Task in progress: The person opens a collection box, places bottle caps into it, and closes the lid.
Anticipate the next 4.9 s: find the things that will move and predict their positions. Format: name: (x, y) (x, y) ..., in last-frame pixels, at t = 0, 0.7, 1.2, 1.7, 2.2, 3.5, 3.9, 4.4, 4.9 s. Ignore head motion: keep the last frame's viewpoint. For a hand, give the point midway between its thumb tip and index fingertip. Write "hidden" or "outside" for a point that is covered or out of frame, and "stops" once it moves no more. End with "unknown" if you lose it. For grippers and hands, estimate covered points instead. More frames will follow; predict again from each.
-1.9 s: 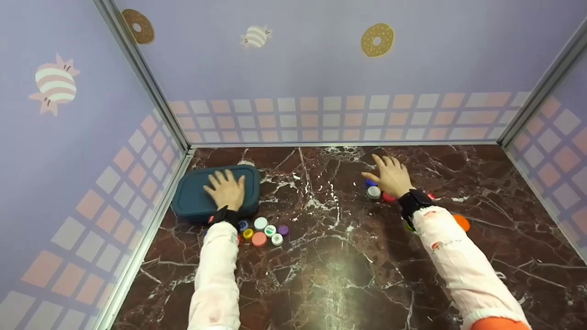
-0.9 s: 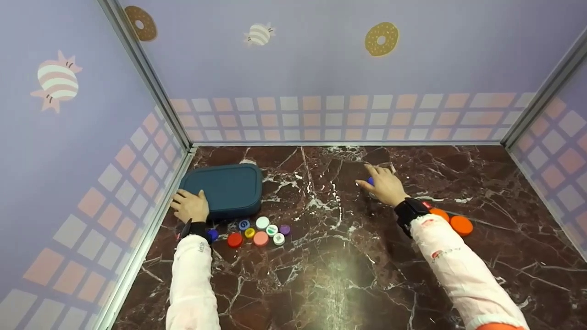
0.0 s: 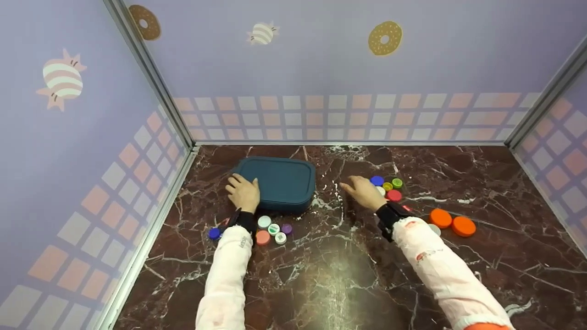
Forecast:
dark teal plastic box: (275, 191) (293, 192) (302, 193) (318, 197) (330, 205) (353, 223) stops
dark teal plastic lid: (274, 180) (293, 182) (302, 184) (318, 188) (331, 196) (353, 216) stops
left hand: (242, 172) (259, 172) (262, 175) (276, 183) (290, 196) (304, 210) (307, 213) stops
right hand: (341, 178) (325, 186) (337, 183) (353, 185) (369, 195) (390, 207) (393, 207) (381, 200) (330, 223)

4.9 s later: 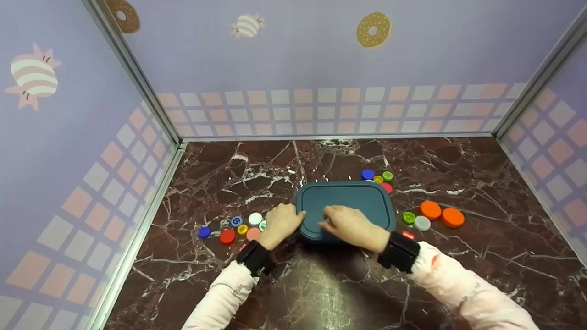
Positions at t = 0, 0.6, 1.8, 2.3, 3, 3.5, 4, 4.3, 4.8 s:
dark teal plastic lid: (346, 210) (346, 210) (346, 210) (346, 207) (363, 160) (411, 160) (448, 157) (458, 155) (462, 166)
left hand: (296, 211) (295, 211) (294, 206) (295, 215) (296, 216) (293, 201) (302, 200) (310, 198) (309, 199)
right hand: (321, 218) (303, 226) (304, 221) (305, 217) (361, 150) (433, 119) (495, 133) (504, 148) (502, 168)

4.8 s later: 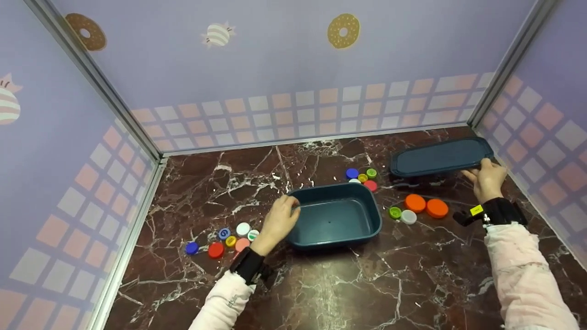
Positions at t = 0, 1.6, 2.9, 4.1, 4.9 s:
dark teal plastic lid: (441, 157) (441, 164) (439, 168) stops
left hand: (295, 203) (280, 214) (279, 212) (268, 208) (253, 210)
right hand: (479, 155) (474, 183) (464, 177) (404, 199) (401, 199)

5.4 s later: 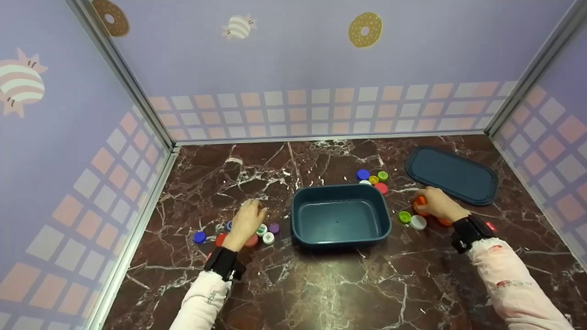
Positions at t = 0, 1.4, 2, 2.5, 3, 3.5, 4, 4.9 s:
large orange bottle cap: (421, 204) (356, 198) (359, 202) (359, 204) (359, 205) (360, 209) stops
small purple bottle cap: (274, 228) (274, 228) (276, 227) (276, 226) (275, 224) (273, 222) (273, 215) (289, 199)
left hand: (261, 206) (272, 217) (277, 221) (273, 220) (273, 219) (271, 219) (271, 211) (286, 196)
right hand: (410, 200) (348, 199) (351, 203) (352, 204) (353, 205) (350, 207) (347, 202) (348, 187)

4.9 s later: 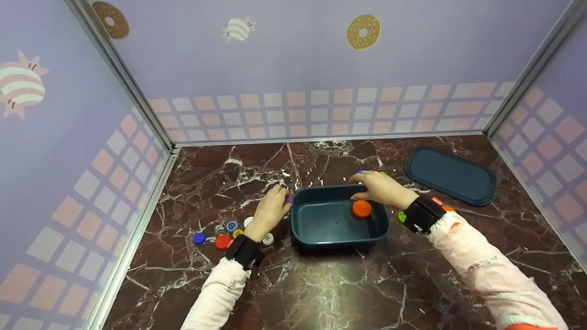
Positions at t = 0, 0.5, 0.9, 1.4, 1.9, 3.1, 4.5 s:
small purple bottle cap: (288, 200) (298, 197) (304, 198) (307, 202) hidden (308, 214) (308, 214)
left hand: (286, 196) (294, 193) (300, 194) (302, 199) (304, 201) (306, 202) (290, 193)
right hand: (347, 187) (358, 177) (374, 174) (392, 182) (401, 191) (422, 195) (434, 209)

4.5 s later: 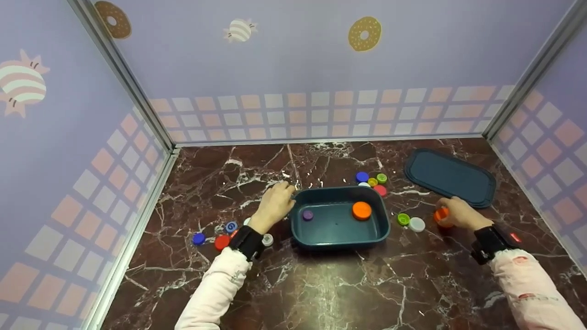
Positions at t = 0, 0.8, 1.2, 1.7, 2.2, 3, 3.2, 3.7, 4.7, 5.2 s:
large orange bottle cap: (443, 215) (417, 194) (394, 191) (371, 205) (366, 222) (367, 230) stops
left hand: (290, 194) (276, 197) (273, 199) (270, 200) (268, 201) (267, 202) (267, 203) (264, 202) (249, 217) (249, 218)
right hand: (434, 212) (409, 194) (386, 191) (364, 206) (357, 222) (360, 225) (357, 221) (355, 214) (366, 197) (377, 185)

